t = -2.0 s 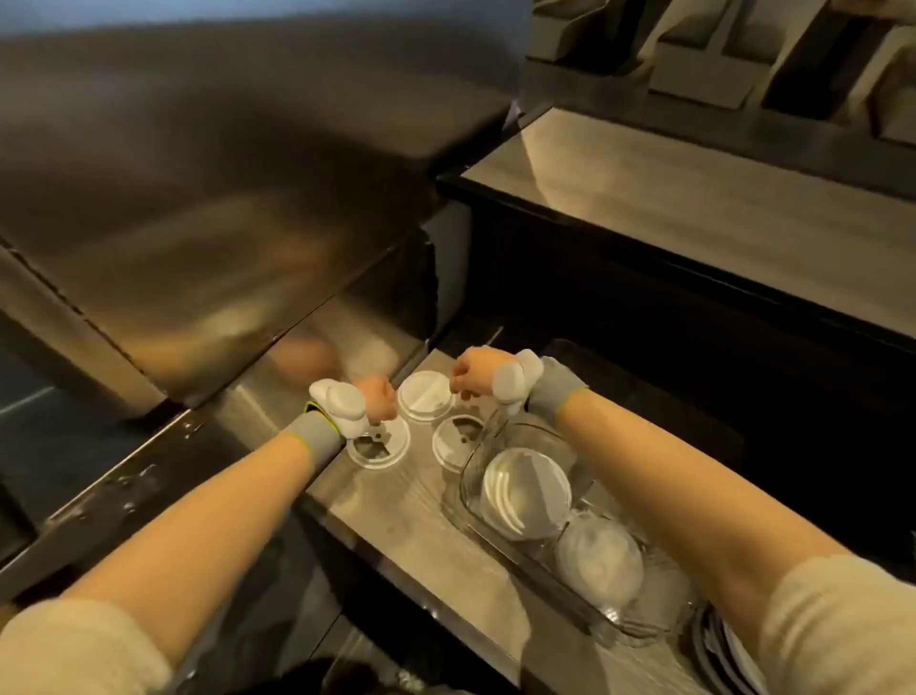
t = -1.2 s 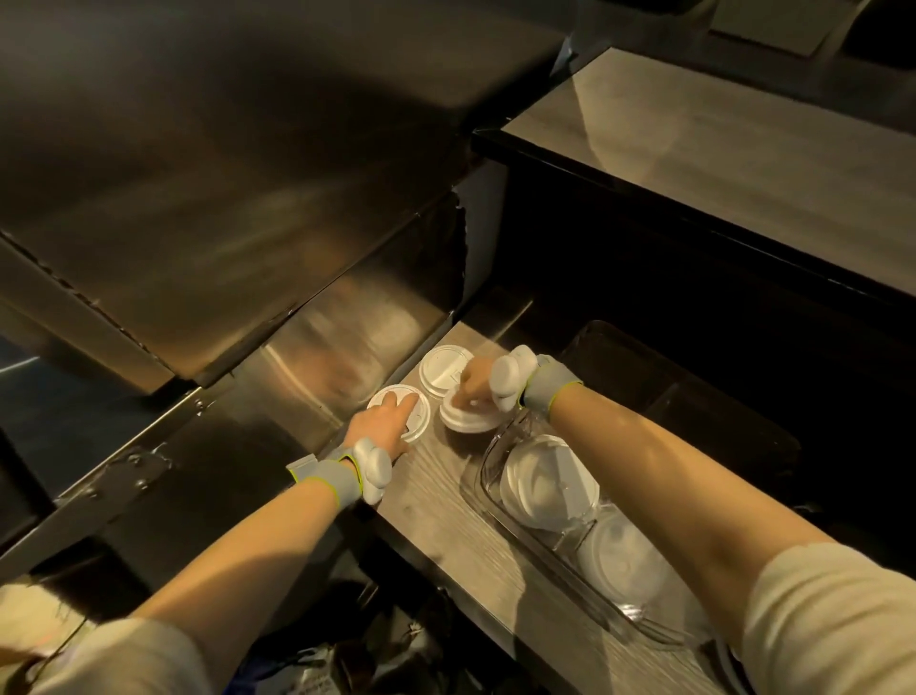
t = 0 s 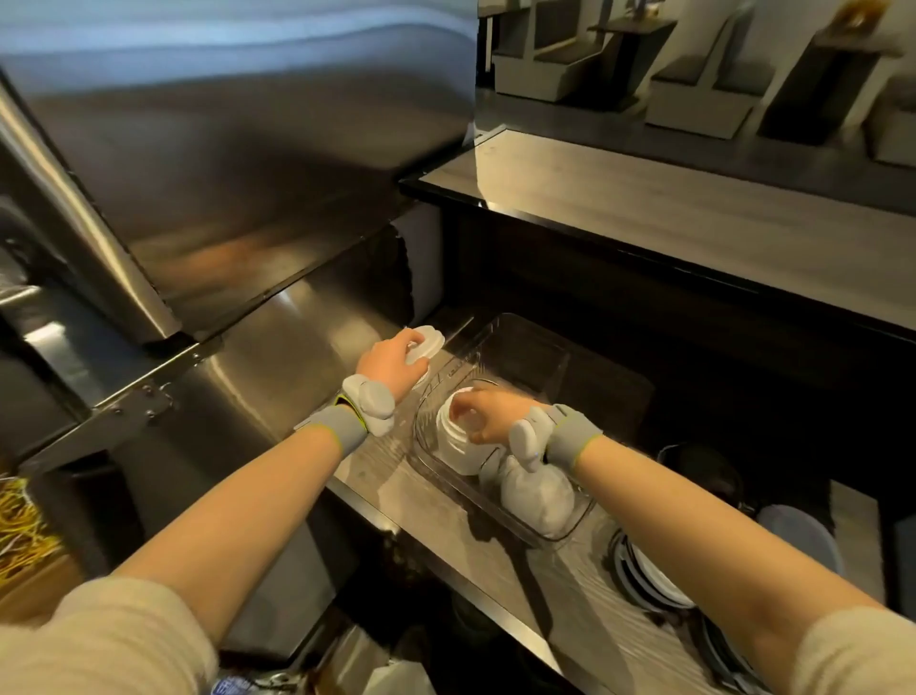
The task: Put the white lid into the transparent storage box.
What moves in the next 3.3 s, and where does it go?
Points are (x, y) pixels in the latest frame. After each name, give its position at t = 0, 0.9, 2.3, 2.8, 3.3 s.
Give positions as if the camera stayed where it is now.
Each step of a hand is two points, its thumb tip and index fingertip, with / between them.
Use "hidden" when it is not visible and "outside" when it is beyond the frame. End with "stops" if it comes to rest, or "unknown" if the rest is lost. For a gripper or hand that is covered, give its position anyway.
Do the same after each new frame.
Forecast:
white cup lid: (424, 345) (470, 411) stops
white cup lid: (402, 369) (402, 369) (406, 357) (473, 314) (582, 403)
left hand: (423, 358)/(419, 340) (467, 421)/(469, 406) unknown
right hand: (472, 436)/(453, 413) (509, 386)/(500, 398) (421, 340)/(436, 345) (454, 319)/(481, 282) (558, 401)/(589, 393)

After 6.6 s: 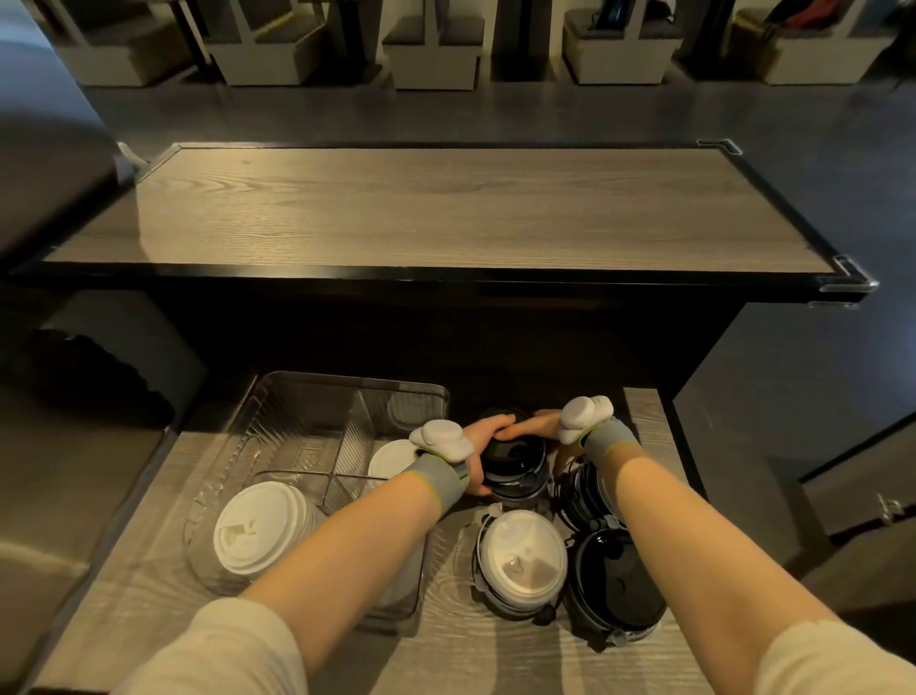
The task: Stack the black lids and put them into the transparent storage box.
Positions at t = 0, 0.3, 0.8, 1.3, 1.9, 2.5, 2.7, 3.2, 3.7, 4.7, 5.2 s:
stack of mixed cup lids: (514, 461) (528, 437) (450, 419) (281, 413) (208, 417) (135, 383) (141, 390) (153, 410) (199, 416) (248, 452) (227, 416)
black cup lid: (512, 449) (528, 413) (458, 376) (310, 370) (267, 335) (313, 430) (323, 458) stops
translucent gray cup lid: hidden hidden hidden hidden (260, 372) (184, 347) (194, 355) (194, 354) (310, 389) (382, 558) (382, 558)
black cup lid: hidden hidden hidden hidden hidden hidden hidden hidden (221, 379) (256, 415) (248, 349)
left hand: (531, 453)/(491, 425) (538, 402)/(537, 425) (451, 348)/(480, 396) (258, 362)/(303, 381) (204, 368)/(254, 375) (134, 353)/(165, 356) (146, 359)/(176, 365) (115, 345)/(196, 360) (192, 382)/(229, 386) (231, 401)/(263, 397) (217, 391)/(240, 382)
right hand: (498, 435)/(515, 439) (510, 397)/(518, 414) (450, 351)/(449, 377) (300, 358)/(313, 314) (224, 335)/(248, 305) (280, 454)/(304, 404) (283, 398)/(296, 386) (129, 392)/(159, 319) (256, 417)/(264, 375) (230, 468)/(246, 361) (235, 362)/(269, 319)

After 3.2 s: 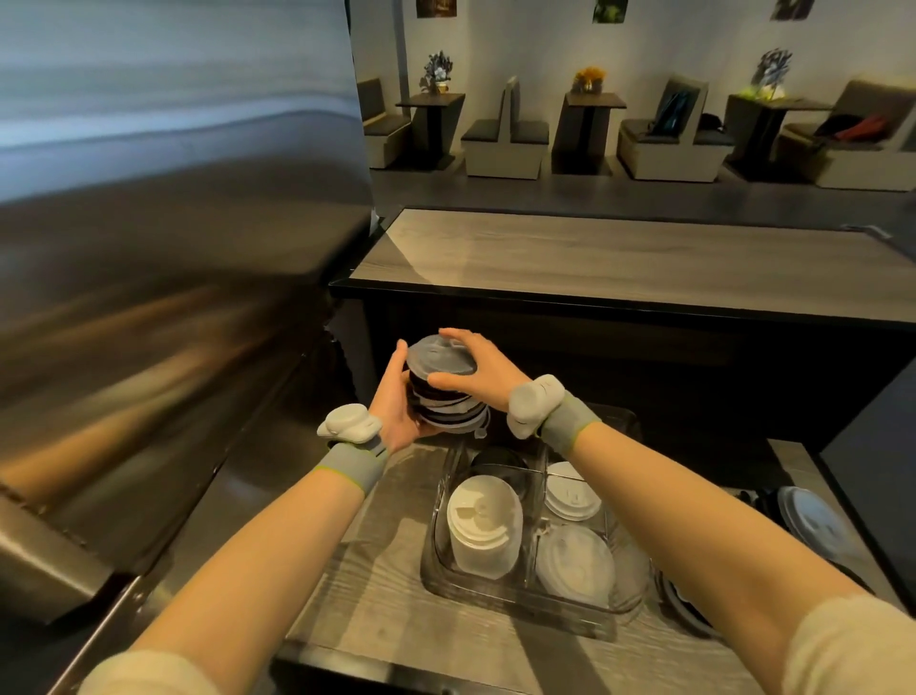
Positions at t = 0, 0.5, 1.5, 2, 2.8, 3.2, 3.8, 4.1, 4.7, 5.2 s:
stack of mixed cup lids: (448, 393) (477, 399) (512, 430) (486, 405) (434, 388) (474, 397) (488, 397) (500, 413) (533, 422) (508, 403)
translucent gray cup lid: (441, 360) (545, 394) (576, 562) (576, 562) (576, 562) (576, 562) (576, 562) hidden hidden hidden
black cup lid: hidden (470, 380) (509, 409) (508, 355) (510, 469) stops
translucent gray cup lid: hidden hidden hidden (477, 391) (430, 378) (467, 368) (565, 471) (585, 547) (576, 562) (576, 562)
white cup lid: hidden hidden hidden hidden hidden hidden (485, 386) (497, 401) (536, 405) (584, 413)
left hand: (408, 343)/(451, 363) (461, 377)/(472, 387) (497, 394)/(503, 398) (476, 387)/(474, 386) (423, 373)/(421, 370) (427, 351)/(464, 365) (474, 382)/(473, 375) (485, 400)/(487, 392) (516, 381)/(533, 388) (496, 386)/(485, 370)
right hand: (429, 377)/(439, 327) (534, 404)/(526, 375) (513, 443)/(511, 364) (515, 361)/(519, 335) (496, 387)/(490, 382) (460, 383)/(471, 334) (571, 486)/(559, 461) (606, 571)/(572, 516) (528, 425)/(536, 361) (577, 404)/(584, 398)

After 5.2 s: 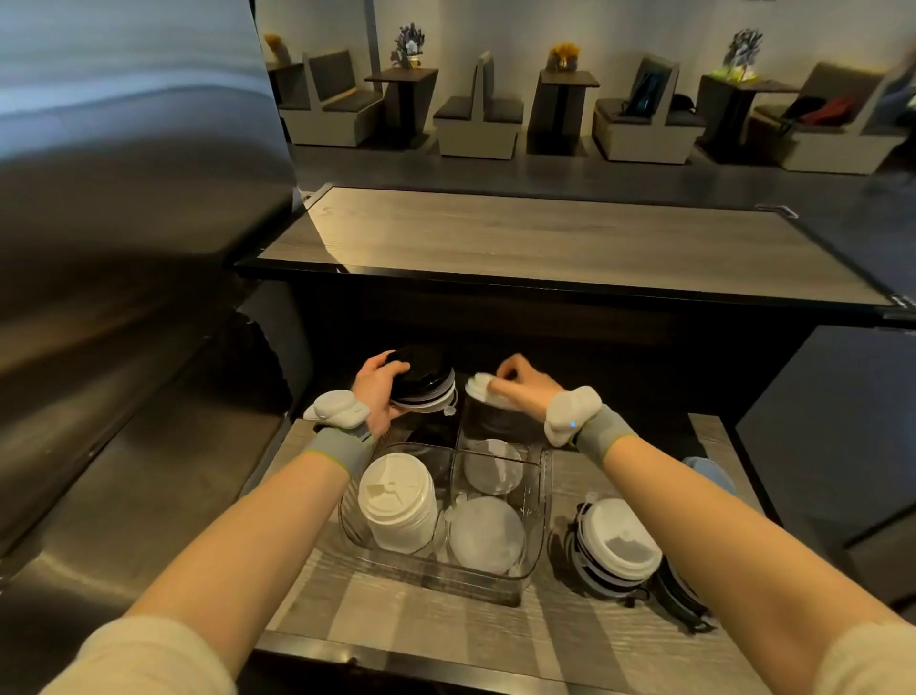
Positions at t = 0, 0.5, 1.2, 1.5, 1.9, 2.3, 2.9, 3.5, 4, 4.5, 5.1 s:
stack of mixed cup lids: (422, 383) (412, 387) (394, 382) (384, 382) (351, 377) (373, 388) (404, 398) (418, 414) (413, 412) (359, 386) (370, 381)
white cup lid: (494, 391) (490, 464) stops
black cup lid: (418, 370) (407, 372) (393, 358) (403, 339) (414, 413) (422, 436) (422, 436) (422, 436) (422, 436) (422, 436) hidden
translucent gray cup lid: hidden hidden hidden (385, 369) (353, 365) (376, 373) (444, 364) (489, 518) (486, 528) stops
black cup lid: hidden hidden hidden hidden hidden hidden (407, 383) (421, 398) (421, 396) (426, 389) (428, 439)
left hand: (407, 366)/(401, 351) (396, 369)/(396, 354) (350, 337)/(398, 345) (370, 367)/(355, 348) (336, 362)/(323, 348) (360, 359)/(359, 349) (384, 375)/(385, 357) (400, 400)/(395, 382) (393, 385)/(391, 368) (337, 377)/(331, 357) (349, 368)/(347, 346)
right hand: (485, 382)/(497, 376) (446, 372)/(449, 358) (390, 351)/(407, 328) (413, 329)/(415, 325) (407, 421)/(421, 396) (363, 380)/(376, 337) (431, 358)/(435, 348) (479, 528)/(477, 491) (403, 393)/(418, 364) (405, 374)/(416, 358) (378, 367)/(391, 337)

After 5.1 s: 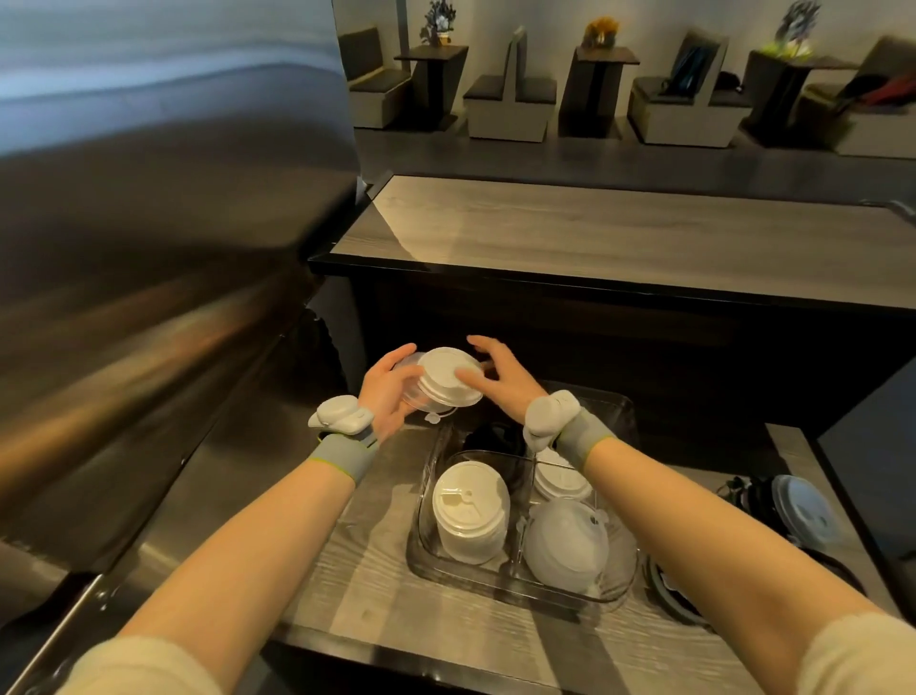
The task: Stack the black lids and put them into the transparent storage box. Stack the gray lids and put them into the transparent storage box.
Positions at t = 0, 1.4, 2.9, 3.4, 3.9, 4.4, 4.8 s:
white cup lid: (449, 375) (560, 464) stops
translucent gray cup lid: hidden (543, 445) (581, 554) stops
stack of mixed cup lids: (781, 512) (781, 512) (788, 517) (777, 504) (787, 466) (689, 425) (568, 405)
translucent gray cup lid: (804, 510) (804, 510) (802, 511) (782, 491) (790, 447) (687, 401) (567, 378)
left hand: (423, 371)/(417, 347) (510, 378)/(503, 375) (795, 471)/(726, 470) (787, 493)/(755, 489) (799, 450)/(788, 464) (687, 402)/(683, 419) (540, 346)/(577, 382)
right hand: (456, 372)/(465, 339) (532, 467)/(525, 404) (805, 491)/(810, 504) (778, 478)/(772, 501) (790, 436)/(767, 464) (684, 395)/(676, 357) (555, 391)/(561, 343)

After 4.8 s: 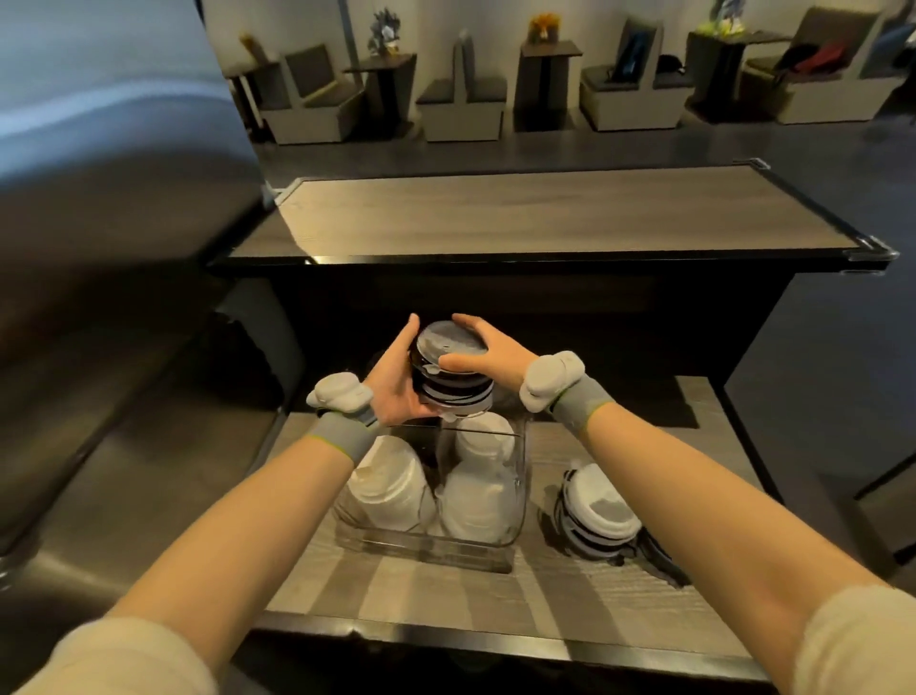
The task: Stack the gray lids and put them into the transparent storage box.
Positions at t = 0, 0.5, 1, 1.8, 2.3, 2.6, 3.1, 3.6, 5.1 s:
stack of mixed cup lids: (452, 371) (393, 372) (398, 374) (378, 383) (322, 361) (323, 359) (336, 362) (374, 369) (343, 364)
translucent gray cup lid: (451, 347) (439, 322) (478, 479) (480, 490) (480, 490) (480, 490) (480, 490) (480, 490) hidden
black cup lid: hidden (398, 355) (404, 357) (392, 357) (407, 369) (404, 412) (414, 413) stops
translucent gray cup lid: hidden hidden hidden hidden (333, 350) (336, 351) (356, 345) (439, 377) (477, 487)
black cup lid: hidden hidden hidden hidden hidden hidden hidden (382, 356) (402, 352)
left hand: (423, 321)/(464, 350) (396, 353)/(401, 360) (400, 349)/(402, 358) (363, 330)/(400, 350) (322, 345)/(328, 341) (326, 346)/(328, 341) (320, 324)/(358, 337) (366, 347)/(365, 344) (333, 356)/(341, 341)
right hand: (437, 359)/(452, 317) (423, 323)/(438, 322) (462, 501)/(461, 436) (383, 358)/(403, 324) (395, 376)/(414, 353) (402, 424)/(410, 394) (343, 358)/(362, 320) (431, 392)/(436, 356) (393, 347)/(407, 321)

